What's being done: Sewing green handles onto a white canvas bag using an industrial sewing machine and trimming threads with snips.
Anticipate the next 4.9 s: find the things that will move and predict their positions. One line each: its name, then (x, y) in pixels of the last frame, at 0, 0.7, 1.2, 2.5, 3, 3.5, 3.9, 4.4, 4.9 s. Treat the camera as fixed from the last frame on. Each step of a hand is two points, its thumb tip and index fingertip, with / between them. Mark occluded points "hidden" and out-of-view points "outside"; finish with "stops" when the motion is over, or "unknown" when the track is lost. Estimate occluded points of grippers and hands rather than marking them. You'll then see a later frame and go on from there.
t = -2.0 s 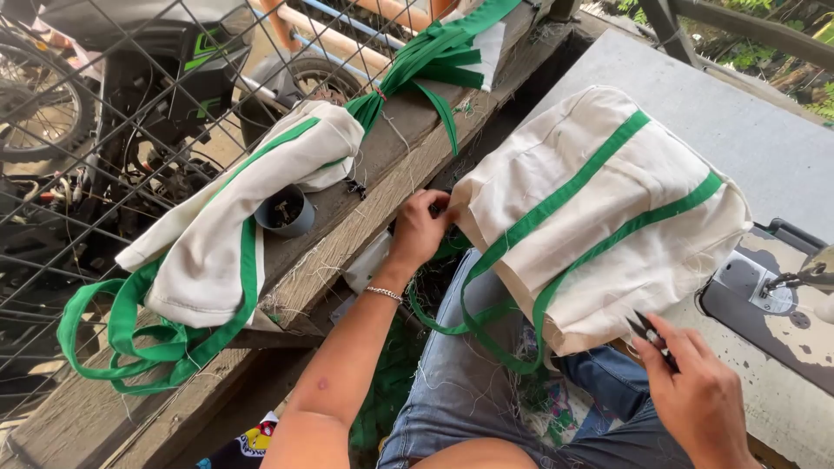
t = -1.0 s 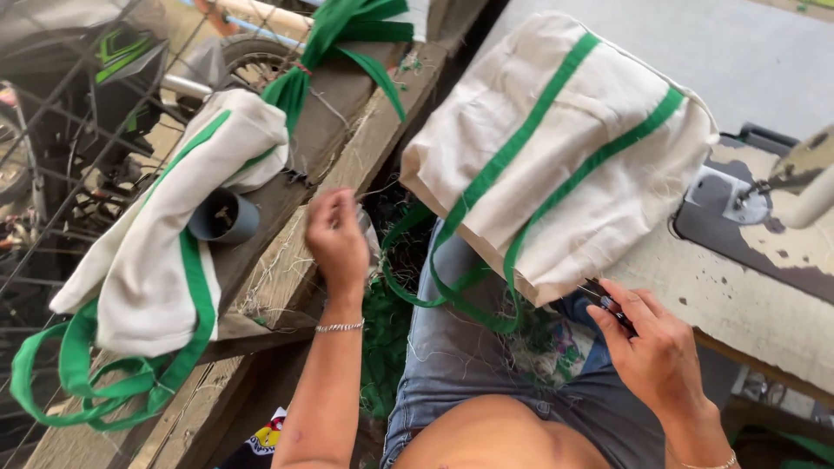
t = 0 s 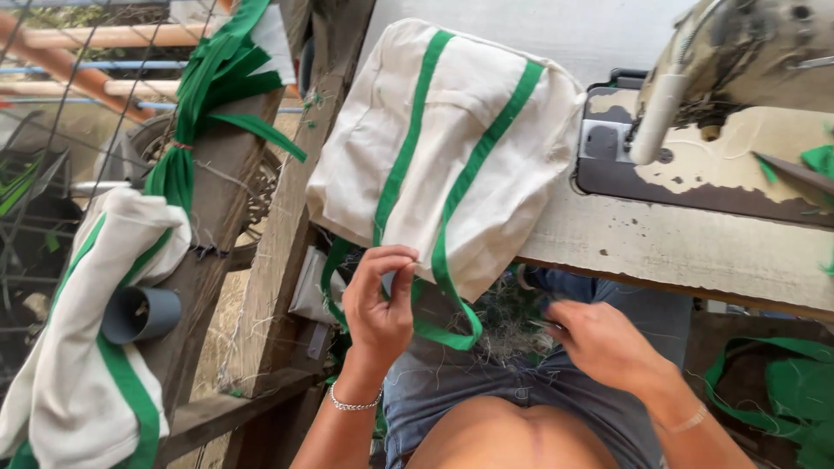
white canvas bag with green handles: (446, 159) (440, 164) (443, 155) (437, 125) (442, 138) (453, 154) (455, 142) (451, 142) (442, 133)
blue thread snips: (553, 326) (525, 253) (548, 200) hidden hidden (736, 209) stops
left hand: (410, 260)/(413, 263) (385, 291)/(390, 289) (496, 192)/(499, 145) (514, 268)/(522, 246) (363, 269)/(356, 262) (351, 176)/(337, 159) (387, 133)/(389, 106) (432, 239)/(431, 228) (440, 181)/(438, 148)
right hand: (552, 329)/(554, 330) (500, 268)/(511, 247) (535, 208)/(540, 199) unknown

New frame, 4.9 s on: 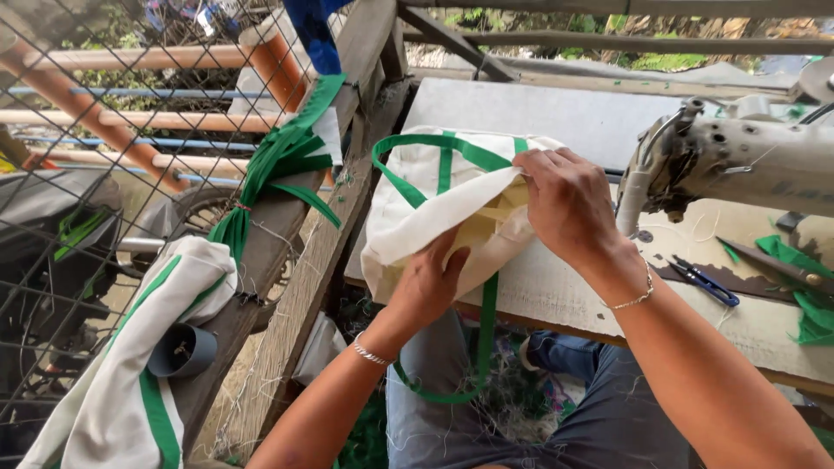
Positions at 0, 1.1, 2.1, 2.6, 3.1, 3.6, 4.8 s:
white canvas bag with green handles: (456, 208) (455, 233) (444, 225) (440, 195) (508, 157) (459, 153) (452, 196)
left hand: (459, 240)/(458, 215) (437, 250)/(428, 251) (435, 192)/(434, 184) (471, 214)/(455, 195) (497, 134)/(519, 122) (413, 195)/(428, 174) (475, 302)/(477, 278)
right hand: (519, 166)/(513, 157) (496, 308)/(483, 306) (546, 235)/(537, 198) (548, 244)/(542, 233) (483, 244)/(484, 271) (512, 223)/(511, 222) (516, 299)/(521, 291)

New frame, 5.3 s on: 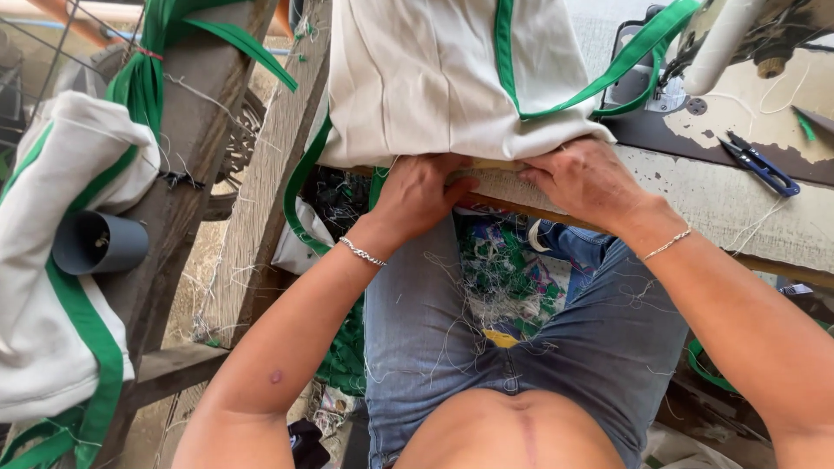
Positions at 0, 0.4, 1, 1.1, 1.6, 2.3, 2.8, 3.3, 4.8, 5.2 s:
white canvas bag with green handles: (456, 78) (459, 86) (450, 85) (455, 84) (452, 88) (456, 96) (447, 91) (449, 103) (457, 71) (476, 90)
left hand: (471, 181)/(469, 163) (462, 158)/(462, 158) (468, 146)/(450, 159) (471, 147)/(450, 160) (475, 164)/(454, 154) (465, 157)/(474, 138) (470, 140)/(445, 133) (473, 148)/(456, 118) (611, 119)/(607, 116) (612, 113)/(621, 104)
right hand: (520, 168)/(522, 159) (520, 164)/(529, 160) (527, 142)/(538, 147) (525, 142)/(533, 146) (513, 153)/(516, 141) (540, 157)/(548, 170) (525, 131)/(531, 133) (537, 142)/(512, 124) (579, 185)/(610, 111) (580, 186)/(614, 109)

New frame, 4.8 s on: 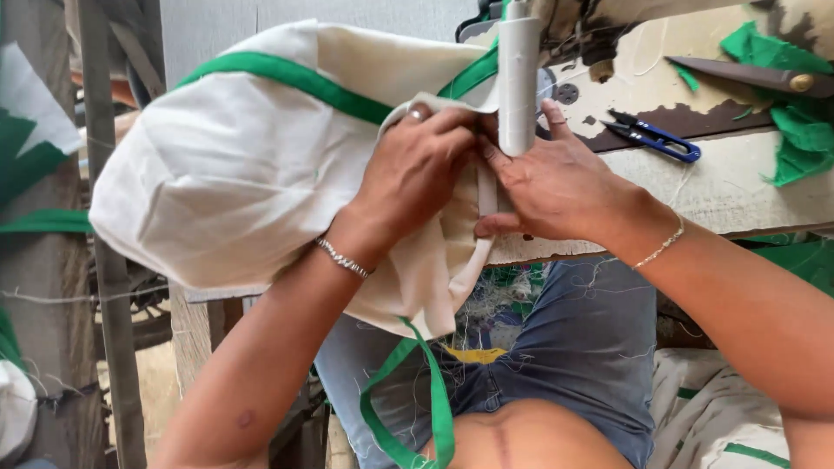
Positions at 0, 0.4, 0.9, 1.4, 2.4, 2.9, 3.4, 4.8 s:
white canvas bag with green handles: (293, 169) (321, 184) (347, 213) (378, 149) (350, 170) (265, 132) (289, 204) (297, 201)
left hand: (476, 153)/(472, 149) (474, 146)/(479, 132) (482, 145)/(483, 134) (528, 107)/(514, 77) (483, 138)/(479, 119) (427, 137)/(427, 141) (410, 190)/(402, 174) (401, 190)/(403, 190)
right hand: (476, 226)/(478, 133) (475, 232)/(477, 136) (497, 223)/(493, 152) (537, 179)/(530, 102) (515, 207)/(515, 118) (389, 242)/(416, 176) (428, 156)/(419, 153) (431, 150)/(437, 158)

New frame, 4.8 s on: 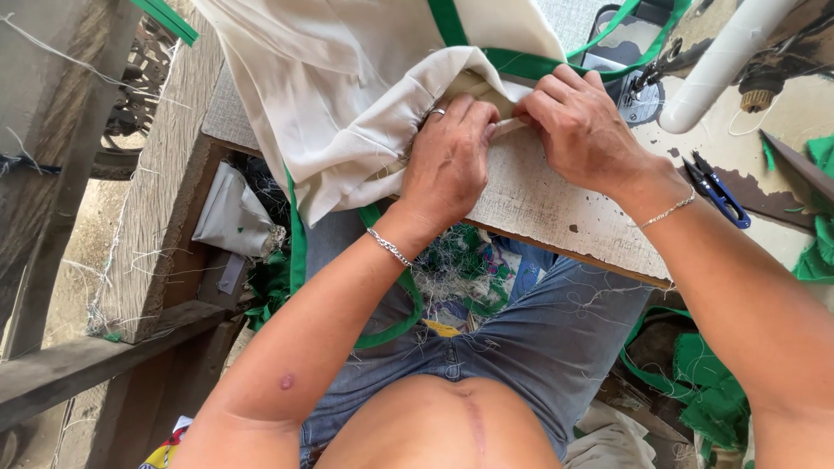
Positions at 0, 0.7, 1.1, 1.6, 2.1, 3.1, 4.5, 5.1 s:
white canvas bag with green handles: (378, 85) (375, 78) (376, 75) (361, 68) (340, 37) (440, 86) (488, 104) (549, 91)
left hand: (491, 126)/(492, 128) (483, 122)/(489, 123) (486, 128)/(490, 127) (474, 120)/(481, 118) (477, 131)/(470, 137) (596, 120)/(617, 98) (619, 104)/(617, 99) (611, 100)/(594, 92)
right hand: (531, 106)/(531, 117) (510, 120)/(502, 102) (512, 117)/(509, 111) (505, 96)/(516, 101) (502, 89)/(528, 87) (568, 179)/(598, 121) (610, 169)/(645, 104) (606, 201)/(661, 156)

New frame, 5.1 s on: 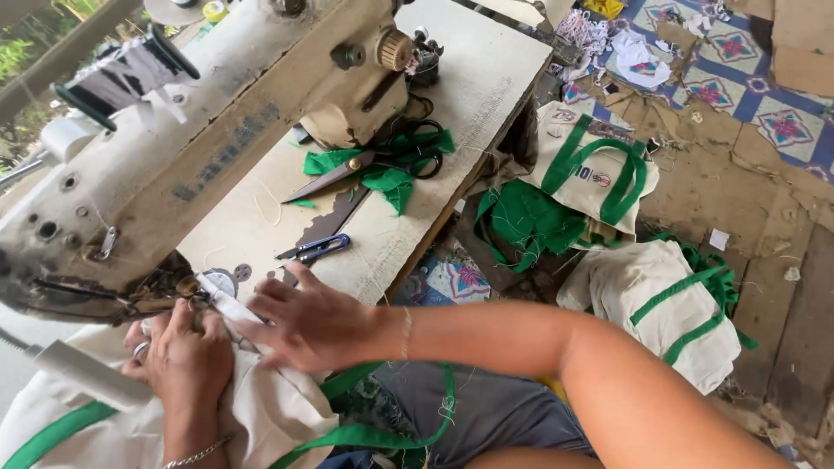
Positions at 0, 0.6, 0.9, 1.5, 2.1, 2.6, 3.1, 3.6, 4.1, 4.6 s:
white canvas bag with green handles: (143, 410) outside (136, 463) outside outside outside outside outside outside outside
left hand: (204, 322)/(203, 321) (207, 316)/(190, 293) (235, 339)/(213, 311) (258, 437)/(265, 429) (293, 385)/(257, 385) (262, 391)/(249, 397) (300, 412)/(251, 398) (282, 415)/(283, 403) (307, 410)/(268, 381) (305, 418)/(266, 375)
right hand: (263, 373)/(237, 326) (290, 397)/(290, 376) (325, 398)/(337, 397) (306, 413)/(322, 397) (329, 428)/(322, 411) (264, 376)/(241, 369) (259, 381)/(253, 385) (269, 391)/(261, 389) (286, 389)/(283, 383) (295, 373)/(269, 379)

